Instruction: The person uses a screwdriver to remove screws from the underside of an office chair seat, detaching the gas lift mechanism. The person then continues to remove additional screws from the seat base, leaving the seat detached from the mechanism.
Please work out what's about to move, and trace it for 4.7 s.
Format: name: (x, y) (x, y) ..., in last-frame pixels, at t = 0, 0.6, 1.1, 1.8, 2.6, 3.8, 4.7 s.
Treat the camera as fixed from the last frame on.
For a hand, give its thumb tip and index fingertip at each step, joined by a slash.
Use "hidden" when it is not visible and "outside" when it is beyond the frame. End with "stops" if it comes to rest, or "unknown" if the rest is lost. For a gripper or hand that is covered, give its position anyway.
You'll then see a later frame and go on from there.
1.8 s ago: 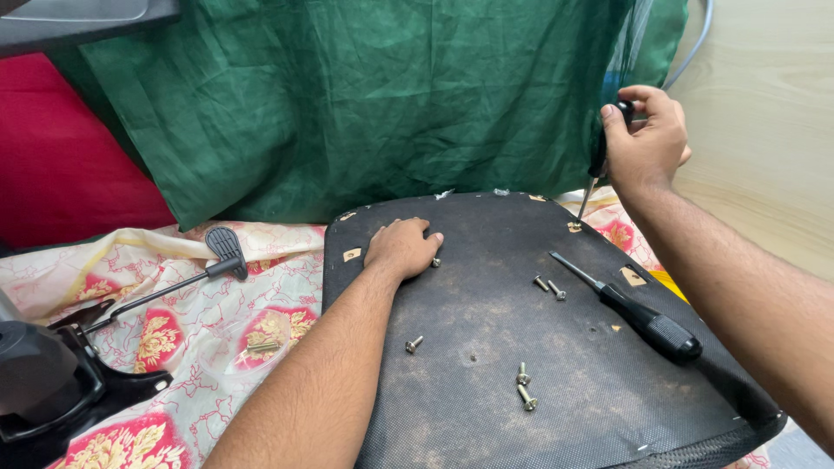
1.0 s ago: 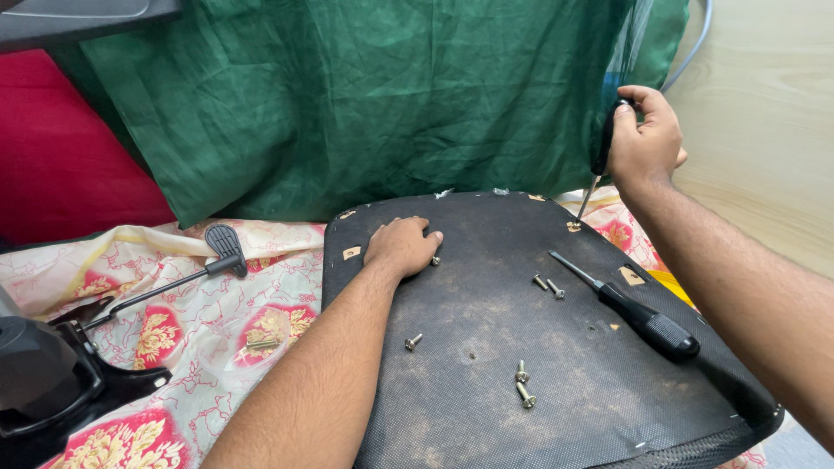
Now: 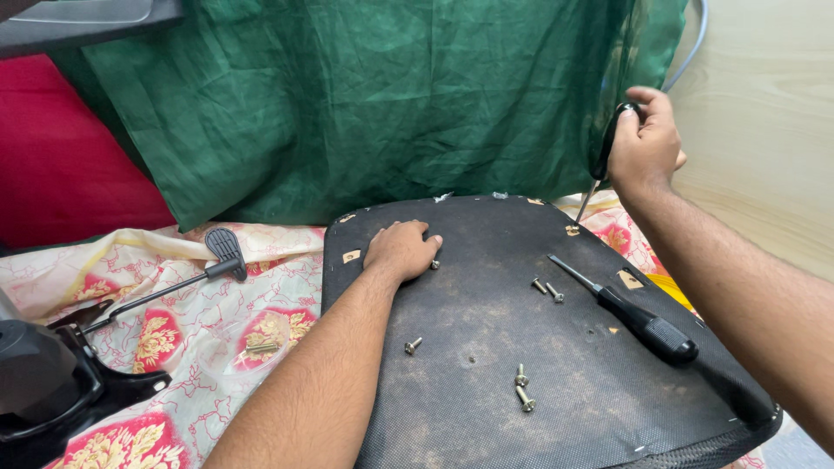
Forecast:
right hand: (623, 111)/(632, 93) (621, 112)/(628, 95) (623, 116)/(632, 94) (608, 119)/(623, 104) (622, 119)/(633, 92) (618, 123)/(623, 100) (603, 123)/(621, 109)

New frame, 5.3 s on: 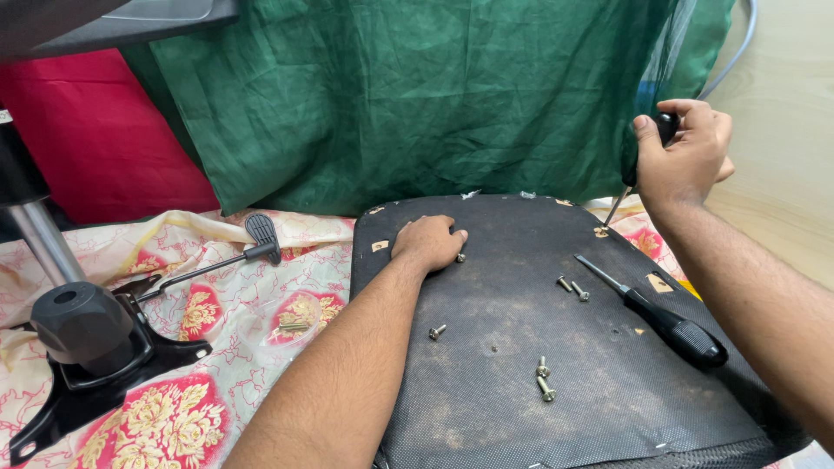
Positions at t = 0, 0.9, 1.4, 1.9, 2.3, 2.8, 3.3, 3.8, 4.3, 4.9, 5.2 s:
right hand: (645, 121)/(666, 105) (660, 110)/(661, 104) (674, 118)/(680, 98) (667, 116)/(680, 91) (654, 117)/(669, 95) (660, 116)/(672, 97) (661, 113)/(672, 93) (663, 112)/(677, 91) (665, 113)/(680, 90) (670, 112)/(682, 86) (656, 114)/(669, 102)

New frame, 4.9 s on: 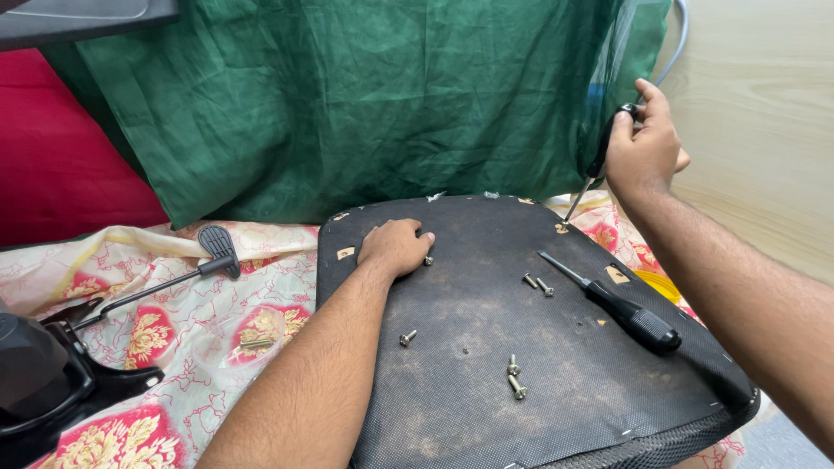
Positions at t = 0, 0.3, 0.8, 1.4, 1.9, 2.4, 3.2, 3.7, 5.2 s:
right hand: (619, 116)/(628, 91) (606, 118)/(617, 106) (602, 116)/(614, 107) (607, 118)/(618, 107) (604, 124)/(622, 105) (607, 118)/(618, 106) (614, 118)/(627, 91) (614, 120)/(629, 93) (605, 119)/(615, 102)

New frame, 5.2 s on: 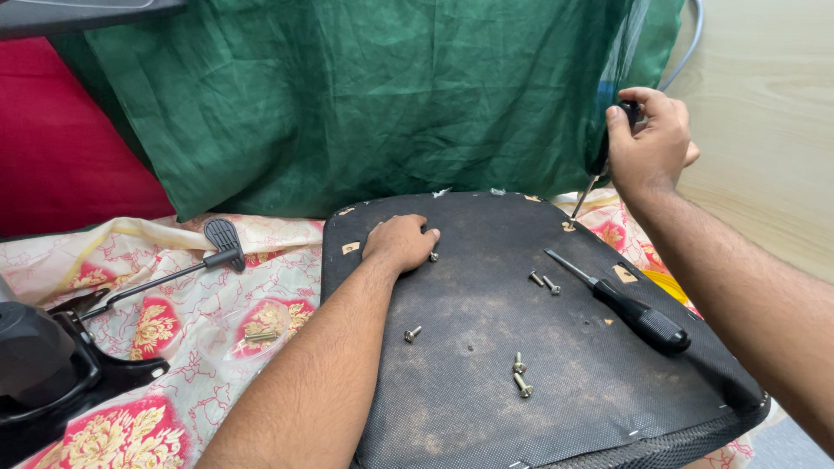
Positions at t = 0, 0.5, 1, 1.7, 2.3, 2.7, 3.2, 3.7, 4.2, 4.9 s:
right hand: (617, 114)/(628, 97) (617, 117)/(635, 92) (619, 114)/(637, 89) (633, 113)/(643, 88) (621, 112)/(637, 94) (626, 115)/(644, 89) (630, 114)/(645, 85) (631, 117)/(648, 88) (624, 116)/(644, 93) (641, 109)/(648, 88)

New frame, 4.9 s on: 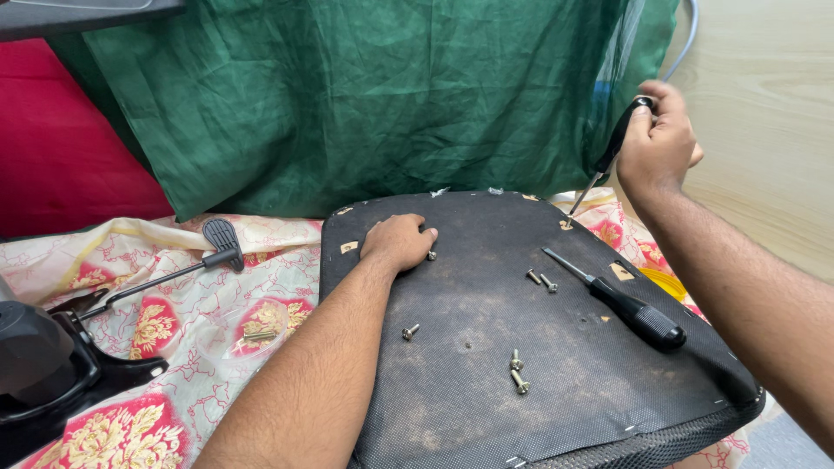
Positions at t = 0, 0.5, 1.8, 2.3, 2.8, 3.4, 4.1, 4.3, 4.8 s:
right hand: (635, 108)/(642, 87) (623, 109)/(638, 82) (606, 116)/(626, 97) (608, 113)/(627, 96) (611, 115)/(628, 96) (610, 114)/(626, 97) (622, 109)/(633, 84) (617, 107)/(630, 91) (625, 107)/(634, 90)

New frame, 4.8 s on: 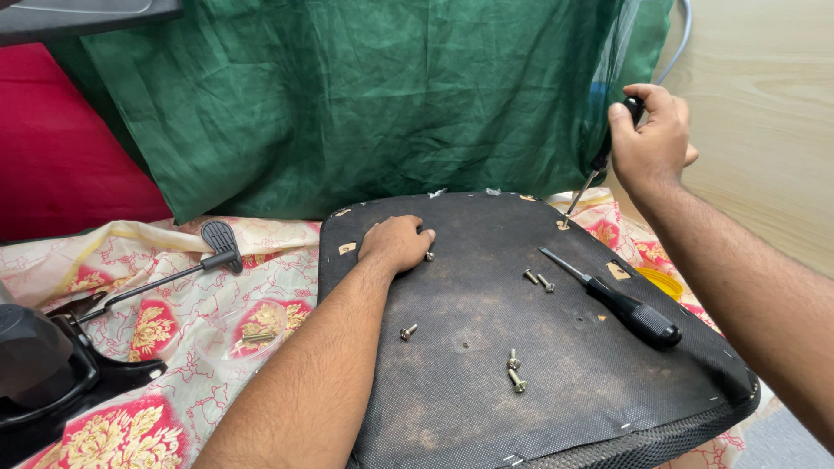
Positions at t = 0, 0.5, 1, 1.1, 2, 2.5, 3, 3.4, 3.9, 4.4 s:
black-handled Phillips screwdriver: (601, 155) (599, 155) (602, 155) (604, 154) (603, 157) (599, 152) (601, 154) (583, 162) (502, 193) (485, 227)
right hand: (621, 109)/(630, 92) (621, 107)/(626, 88) (627, 109)/(651, 77) (635, 107)/(644, 81) (618, 108)/(630, 95) (620, 104)/(630, 92) (625, 107)/(637, 82) (600, 124)/(610, 97) (531, 182)/(541, 166) (541, 210)/(552, 197)

